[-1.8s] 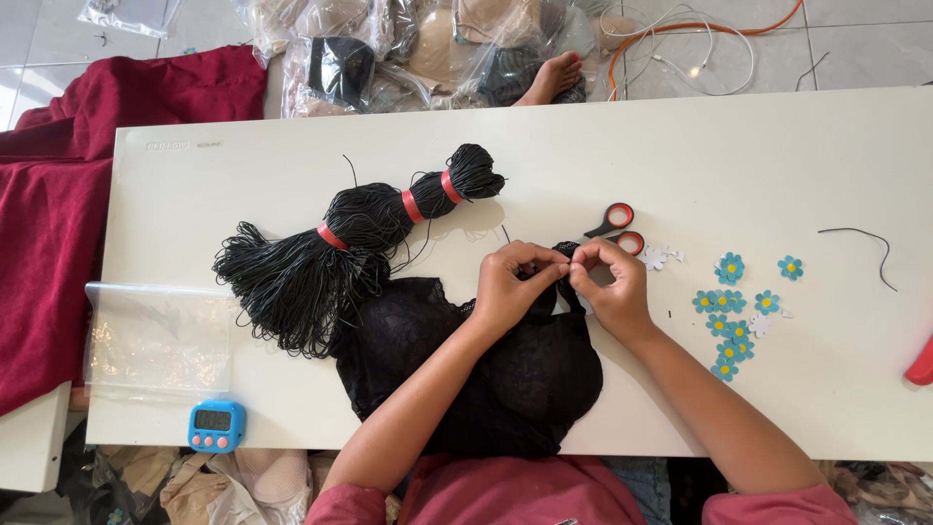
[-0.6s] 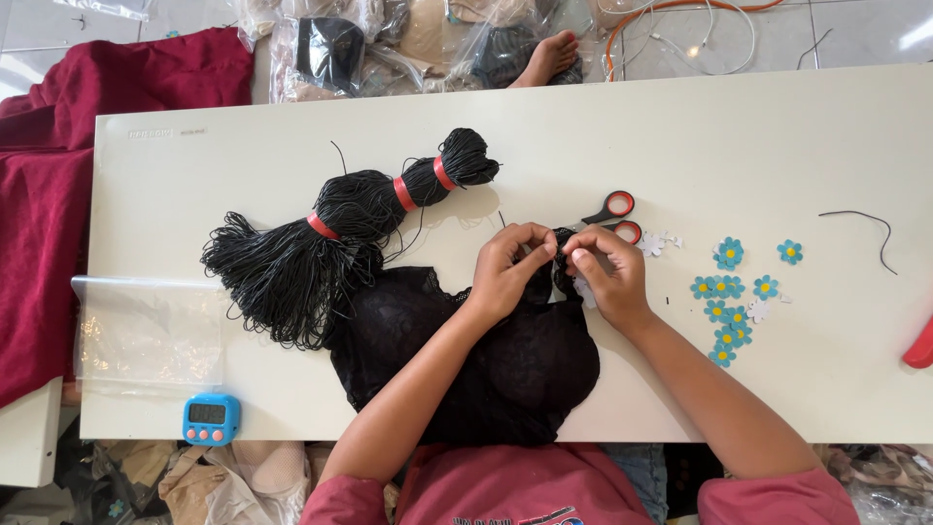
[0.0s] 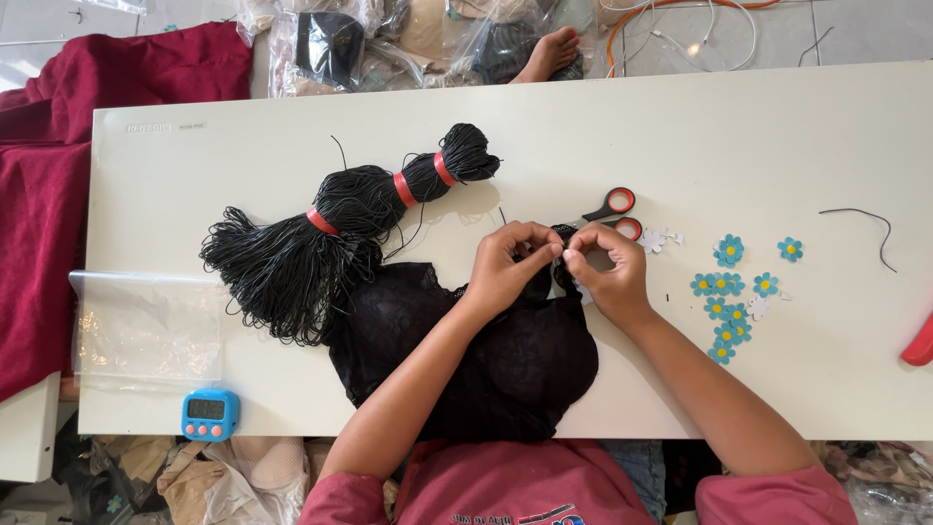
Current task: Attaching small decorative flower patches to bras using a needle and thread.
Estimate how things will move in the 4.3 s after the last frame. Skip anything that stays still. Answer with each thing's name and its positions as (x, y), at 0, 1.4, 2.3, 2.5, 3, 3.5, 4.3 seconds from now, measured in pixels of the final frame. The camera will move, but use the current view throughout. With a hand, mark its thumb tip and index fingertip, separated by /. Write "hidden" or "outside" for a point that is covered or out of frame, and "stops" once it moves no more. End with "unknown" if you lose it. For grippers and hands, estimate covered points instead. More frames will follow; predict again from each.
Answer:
black lace bra: (466, 350) (465, 350) (447, 367) (441, 371) (457, 392) (411, 507) (284, 492)
left hand: (560, 248)/(559, 245) (547, 235)/(555, 243) (373, 334)/(345, 306) (391, 373)/(323, 345) (379, 391)/(337, 372) (284, 497)/(273, 479) (207, 462)/(154, 473)
right hand: (569, 248)/(572, 258) (560, 257)/(565, 269) (541, 368)/(571, 343) (526, 387)/(561, 356) (576, 424)/(611, 375) outside outside

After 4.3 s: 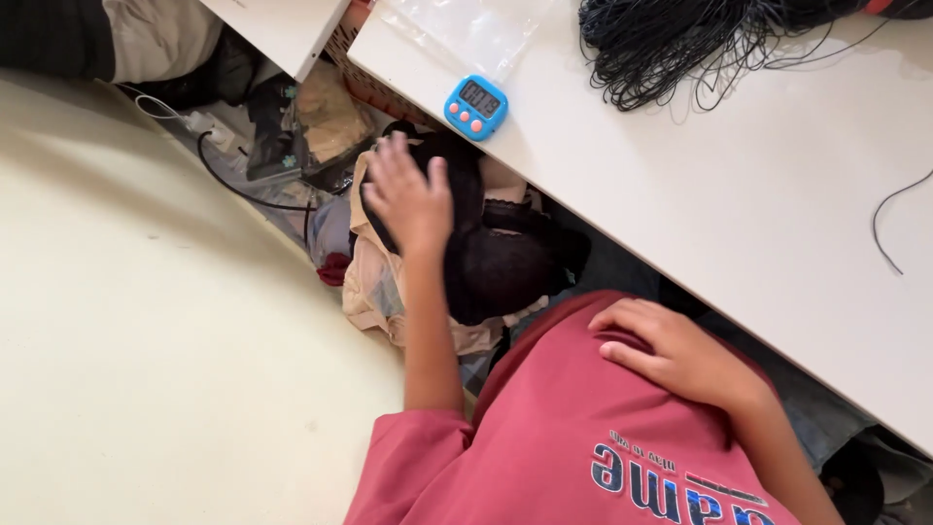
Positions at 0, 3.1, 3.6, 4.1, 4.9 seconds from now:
right hand: (603, 345)/(593, 333) (911, 490)/(903, 480) outside outside outside

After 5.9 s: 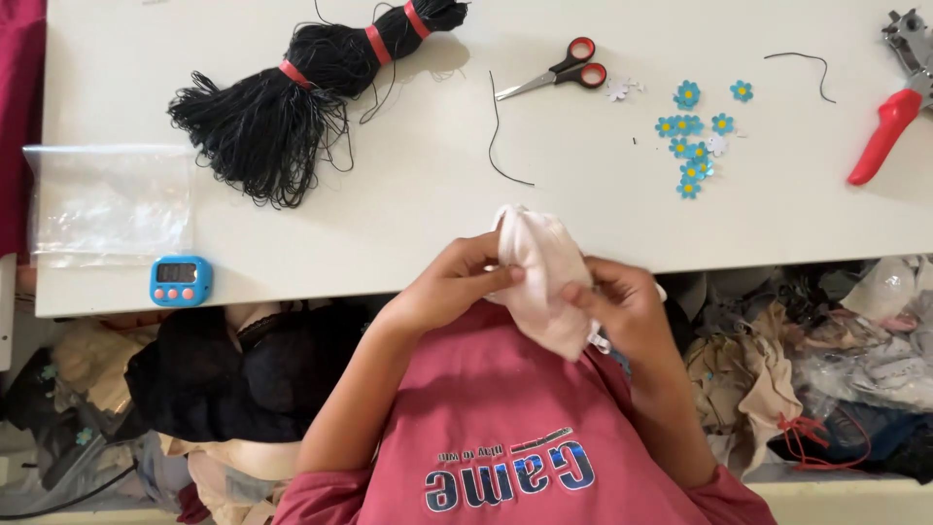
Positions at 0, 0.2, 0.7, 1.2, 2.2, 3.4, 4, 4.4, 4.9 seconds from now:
pale pink bra: (542, 277) (551, 269) (555, 304) (559, 358) (493, 137) (461, 218) (451, 216) stops
short black thread: (493, 141) (493, 141) (493, 141) (493, 141) (493, 141) (493, 141) (489, 130) (440, 142) (599, 238)
left hand: (520, 273)/(535, 262) (514, 273)/(525, 255) (495, 292)/(484, 273) (528, 359)/(518, 362) (359, 153)/(355, 138) (345, 246)/(359, 231) (469, 155)/(478, 160) (442, 121)/(448, 116) (575, 263)/(575, 235)
right hand: (563, 288)/(563, 281) (605, 259)/(593, 267) (583, 312)/(583, 326) (591, 341)/(588, 356) (652, 187)/(653, 169) (599, 220)/(582, 218) (644, 237)/(627, 238) (655, 243)/(639, 242) (593, 249)/(580, 239)

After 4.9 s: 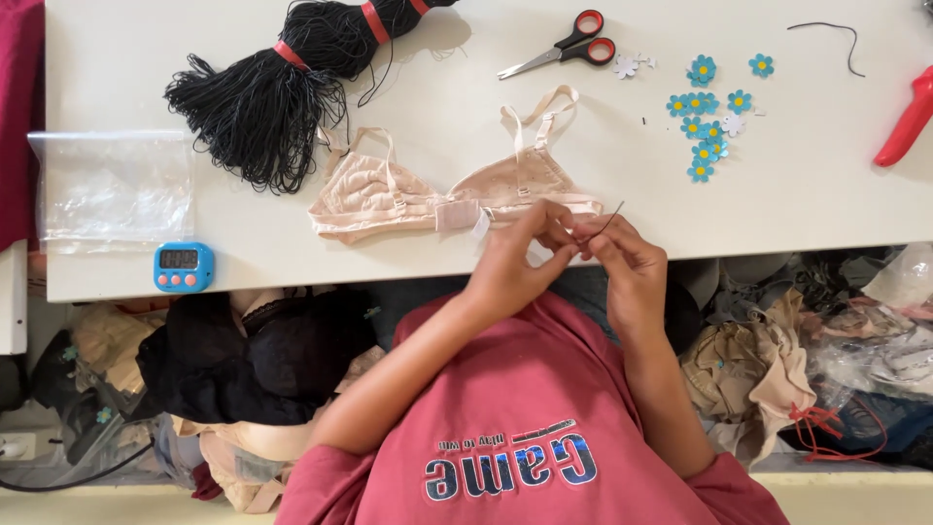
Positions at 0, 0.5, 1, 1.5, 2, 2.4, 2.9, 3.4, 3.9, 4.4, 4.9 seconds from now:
short black thread: (602, 226) (672, 241) (722, 180) (768, 118) (716, 142) hidden hidden hidden (540, 170) stops
blue flower patch with white back: (732, 125) (732, 125) (732, 125) (732, 125) (733, 124) (734, 123) (723, 117) (535, 156) (538, 162) (539, 168) (538, 174)
left hand: (575, 252)/(575, 223) (550, 263)/(553, 260) (524, 241)/(531, 236) (483, 214)/(498, 203) (473, 199)/(487, 194) (474, 199)/(488, 194) (494, 187)/(508, 175) (537, 167)/(528, 161) (535, 173)/(527, 166) (533, 176)/(526, 170) (536, 185)/(535, 176)
right hand: (593, 238)/(581, 227) (744, 206)/(739, 207) (717, 197)/(704, 198) (771, 135)/(758, 132) (685, 143)/(708, 113) (755, 132)/(752, 114) (744, 114)/(730, 135) (562, 153)/(553, 163) (543, 170)/(541, 181) stops

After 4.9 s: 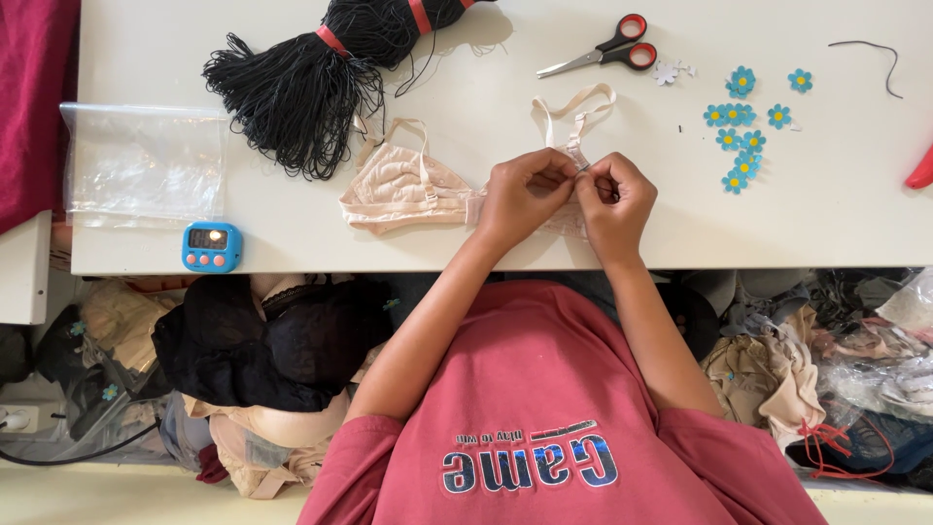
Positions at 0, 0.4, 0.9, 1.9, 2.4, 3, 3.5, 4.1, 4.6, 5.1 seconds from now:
short black thread: (582, 172) (580, 165) (572, 163) (557, 180) (572, 167) (515, 104) (525, 110) (547, 123) (547, 120) (549, 136)
blue flower patch with white back: (579, 171) (575, 169) (554, 168) (516, 167) (511, 173) (506, 181) (508, 184) (521, 195) stops
left hand: (575, 181)/(576, 172) (568, 163)/(582, 153) (570, 162)/(577, 160) (507, 138)/(508, 134) (572, 173)/(572, 166) (505, 123)/(518, 131) (515, 128)/(526, 137) (538, 138)/(544, 152) stops
right hand: (584, 171)/(585, 182) (581, 169)/(579, 182) (573, 168)/(581, 171) (603, 186)/(592, 199) (581, 154)/(580, 193) (568, 164)/(577, 164) (548, 157)/(561, 154) (564, 155)/(566, 148) (572, 150)/(568, 151) (570, 157)/(567, 160)

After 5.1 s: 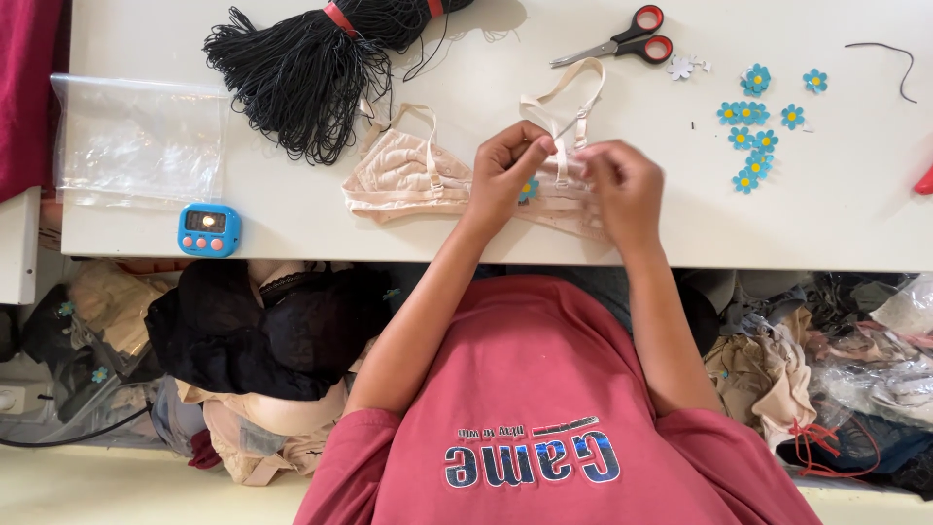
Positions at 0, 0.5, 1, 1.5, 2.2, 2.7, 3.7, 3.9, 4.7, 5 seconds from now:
short black thread: (563, 131) (564, 133) (579, 156) (585, 172) (596, 177) (577, 156) (563, 181) (559, 169) (550, 188) (555, 187)
blue flower patch with white back: (528, 188) hidden hidden hidden (557, 169) (549, 164) hidden hidden hidden hidden
left hand: (552, 138)/(557, 147) (549, 150)/(550, 160) (571, 161)/(572, 168) (546, 133)/(576, 113) (529, 161)/(546, 151) (524, 138)/(510, 151) (548, 189)/(562, 191) (544, 187)/(553, 185) (535, 192)/(536, 184) (536, 190)/(538, 186)
right hand: (584, 153)/(579, 157) (618, 142)/(613, 143) (590, 158)/(584, 148) (608, 179)/(607, 180) (644, 180)/(649, 188) (634, 156)/(634, 158) (576, 196)/(561, 201) (558, 184)/(549, 172) (546, 174)/(538, 173) (545, 176)/(541, 168)

